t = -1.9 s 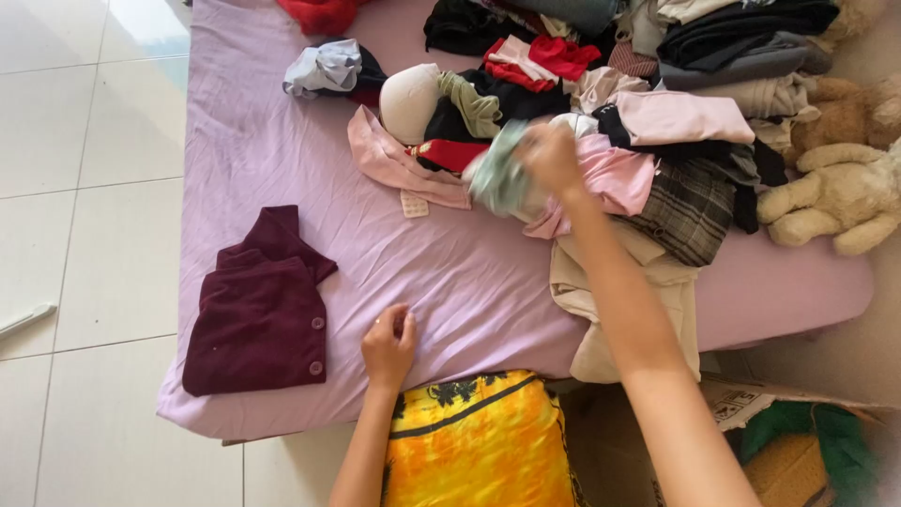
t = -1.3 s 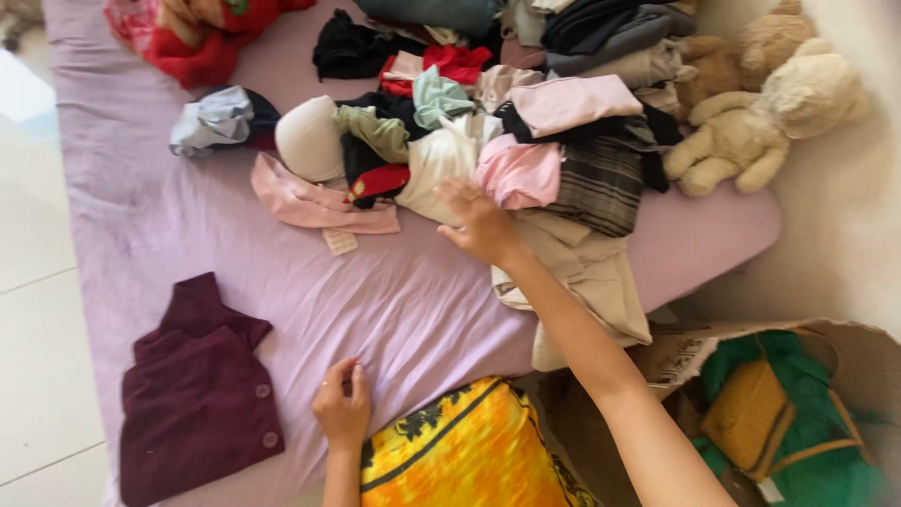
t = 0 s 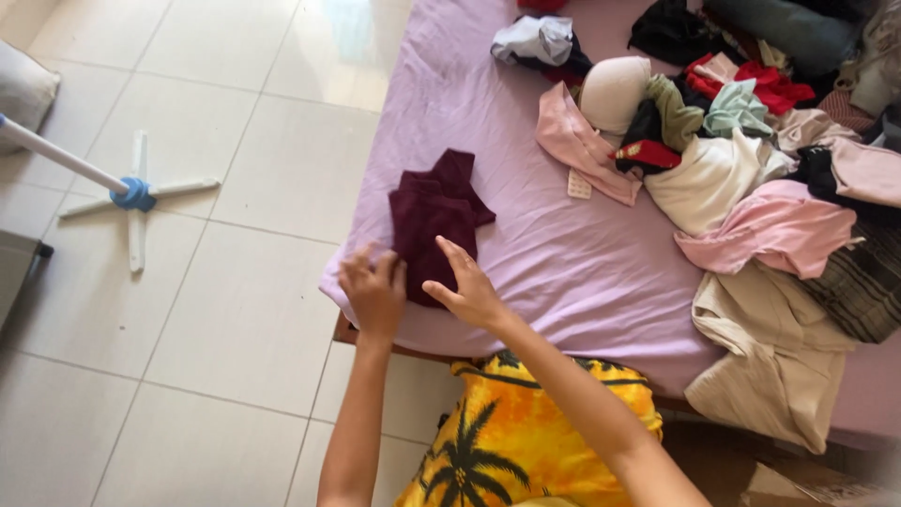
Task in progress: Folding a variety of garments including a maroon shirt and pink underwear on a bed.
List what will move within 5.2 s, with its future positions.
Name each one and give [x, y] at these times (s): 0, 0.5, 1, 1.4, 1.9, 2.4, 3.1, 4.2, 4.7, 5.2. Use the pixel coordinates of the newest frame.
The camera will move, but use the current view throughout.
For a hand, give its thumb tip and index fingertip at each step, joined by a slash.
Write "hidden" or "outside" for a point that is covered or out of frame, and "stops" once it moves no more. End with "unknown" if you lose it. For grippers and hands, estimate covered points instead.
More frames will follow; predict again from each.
maroon button-up shirt: [435, 230] [549, 424] outside outside outside [618, 494] [648, 277] [644, 128] [717, 278] [619, 210]
left hand: [402, 262]/[391, 253] [510, 421]/[502, 373] outside/[545, 477] outside outside/[512, 468] [451, 485]/[442, 458] [451, 193]/[470, 169] outside outside [509, 15]/outside
right hand: [424, 287]/[436, 240] [616, 412]/[669, 391] outside outside outside/[819, 488] outside outside outside outside [878, 135]/outside

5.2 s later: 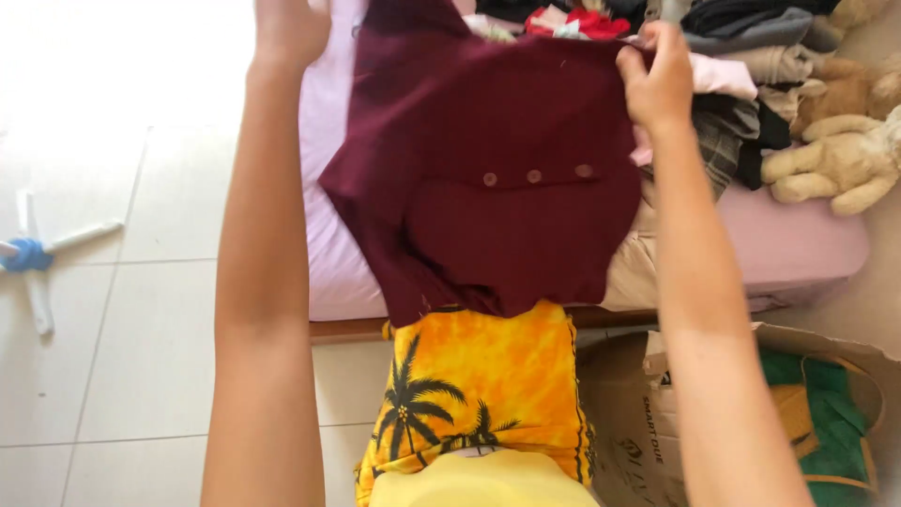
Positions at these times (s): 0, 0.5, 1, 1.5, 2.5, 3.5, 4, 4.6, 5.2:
maroon button-up shirt: [486, 169] [488, 215] [485, 237] [482, 223] [482, 220] outside [467, 170] [471, 364] [458, 284]
left hand: [334, 21]/[311, 4] [399, 309]/[406, 296] [387, 326]/[394, 318] [394, 340]/[401, 327] [369, 323]/[363, 331] [333, 165]/[330, 148] [310, 58]/[318, 47] [323, 363]/[338, 359] [352, 243]/[314, 218]
right hand: [630, 61]/[648, 53] [544, 308]/[545, 301] [550, 296]/[551, 281] [435, 311]/[439, 307] [418, 242]/[428, 205] [605, 180]/[598, 180] [692, 72]/[669, 56] [646, 353]/[628, 335] [566, 248]/[582, 229]

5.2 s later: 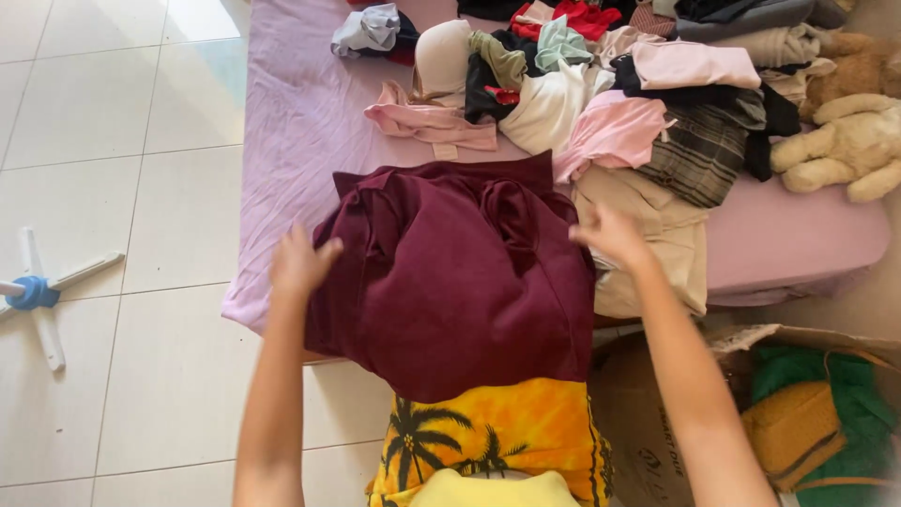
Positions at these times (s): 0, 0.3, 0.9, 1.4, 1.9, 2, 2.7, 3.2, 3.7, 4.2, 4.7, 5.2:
maroon button-up shirt: [458, 279] [458, 258] [457, 258] [461, 296] [474, 318] [474, 318] [468, 299] [464, 280] [459, 285] stops
left hand: [343, 247]/[301, 223] [344, 253]/[317, 254] [459, 328]/[453, 268] [390, 353]/[385, 339] [417, 331]/[403, 303] [408, 284]/[386, 263] [321, 242]/[304, 245] [428, 276]/[421, 274] [432, 300]/[417, 285] [422, 326]/[418, 326] [412, 317]/[409, 320] [416, 330]/[414, 333]
right hand: [569, 234]/[586, 212] [563, 246]/[584, 234] [512, 336]/[491, 270] [570, 322]/[572, 302] [546, 321]/[538, 297] [541, 268]/[537, 255] [605, 214]/[611, 206] [463, 280]/[472, 262] [502, 308]/[499, 297] [514, 302]/[516, 300] [500, 300]/[502, 297] [496, 309]/[498, 305]

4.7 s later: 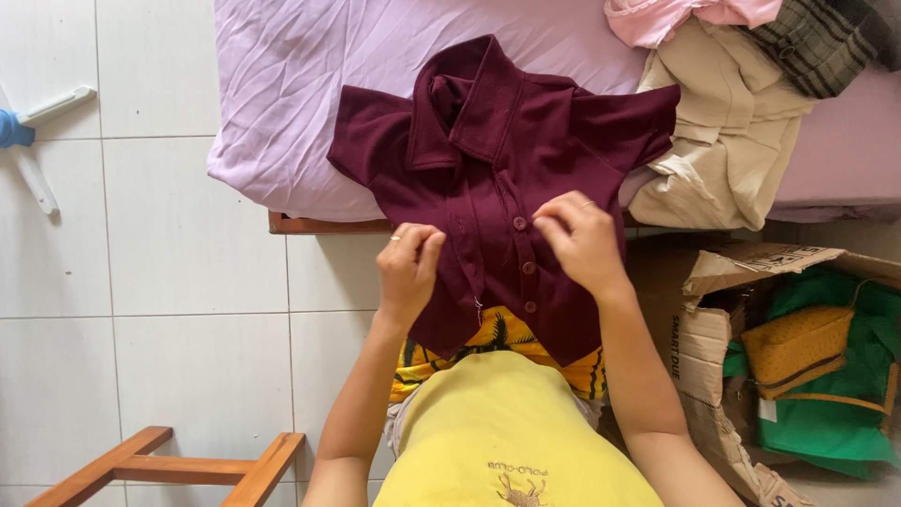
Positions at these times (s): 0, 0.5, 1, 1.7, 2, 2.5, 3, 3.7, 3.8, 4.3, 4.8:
left hand: [438, 231]/[433, 234] [440, 245]/[437, 247] [490, 311]/[457, 317] [319, 304]/[296, 273] [405, 289]/[394, 260] [538, 280]/[538, 270] [448, 193]/[424, 175] [462, 182]/[453, 167] [479, 201]/[454, 168] [480, 222]/[478, 192] [479, 231]/[479, 199]
right hand: [544, 215]/[546, 211] [537, 225]/[540, 222] [521, 236]/[542, 234] [512, 268]/[517, 263] [569, 249]/[572, 246] [600, 266]/[607, 261] [548, 207]/[554, 191] [547, 196]/[548, 172] [547, 212]/[539, 192] [517, 241]/[520, 232] [505, 224]/[506, 222]

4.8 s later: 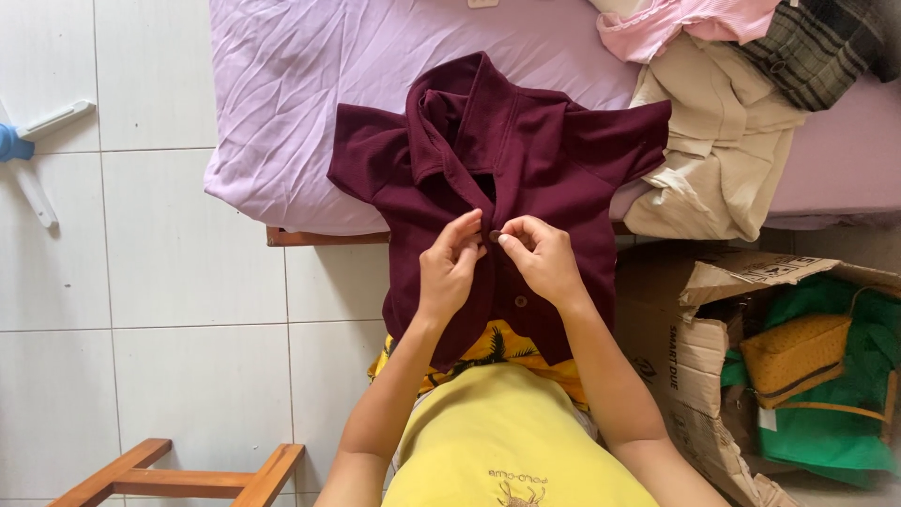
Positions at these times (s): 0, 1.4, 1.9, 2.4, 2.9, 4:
left hand: [476, 243]/[476, 212] [497, 237]/[487, 227] [487, 230]/[483, 228] [495, 237]/[489, 232] [497, 241]/[486, 229] [437, 112]/[407, 61]
right hand: [503, 236]/[504, 233] [510, 226]/[508, 218] [506, 229]/[507, 220] [499, 230]/[505, 221] [515, 225]/[511, 221] [577, 112]/[586, 83]

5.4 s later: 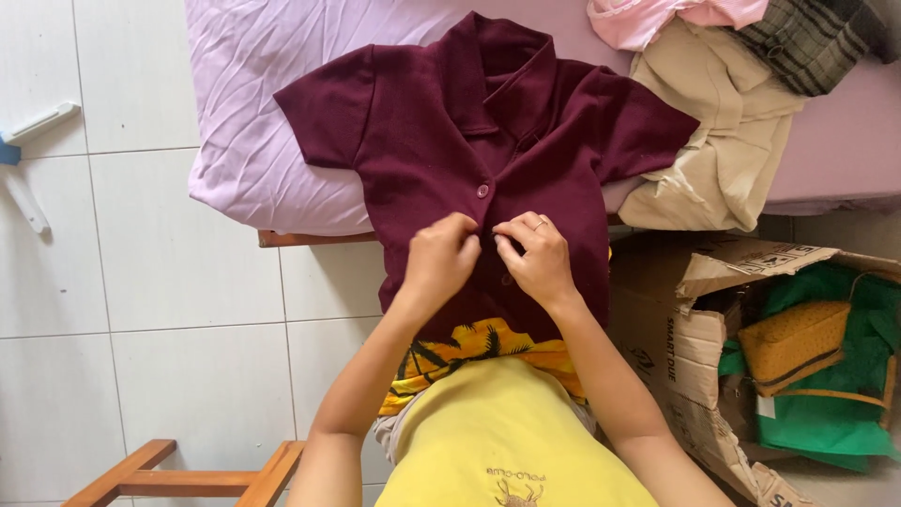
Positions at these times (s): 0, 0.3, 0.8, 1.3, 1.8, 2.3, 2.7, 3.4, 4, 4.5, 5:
left hand: [473, 234]/[469, 225] [475, 232]/[473, 224] [487, 241]/[484, 230] [487, 236]/[479, 229] [491, 244]/[482, 236] [484, 240]/[474, 229] [481, 276]/[481, 252] [479, 284]/[478, 265] [496, 283]/[485, 275] [490, 274]/[484, 266] [428, 237]/[422, 229]
right hand: [500, 237]/[498, 229] [501, 232]/[496, 225] [501, 232]/[496, 221] [500, 223]/[500, 226] [504, 222]/[501, 222] [501, 238]/[503, 214] [498, 275]/[499, 263] [498, 273]/[498, 268] [501, 268]/[498, 262] [508, 260]/[508, 255] [512, 276]/[513, 267]

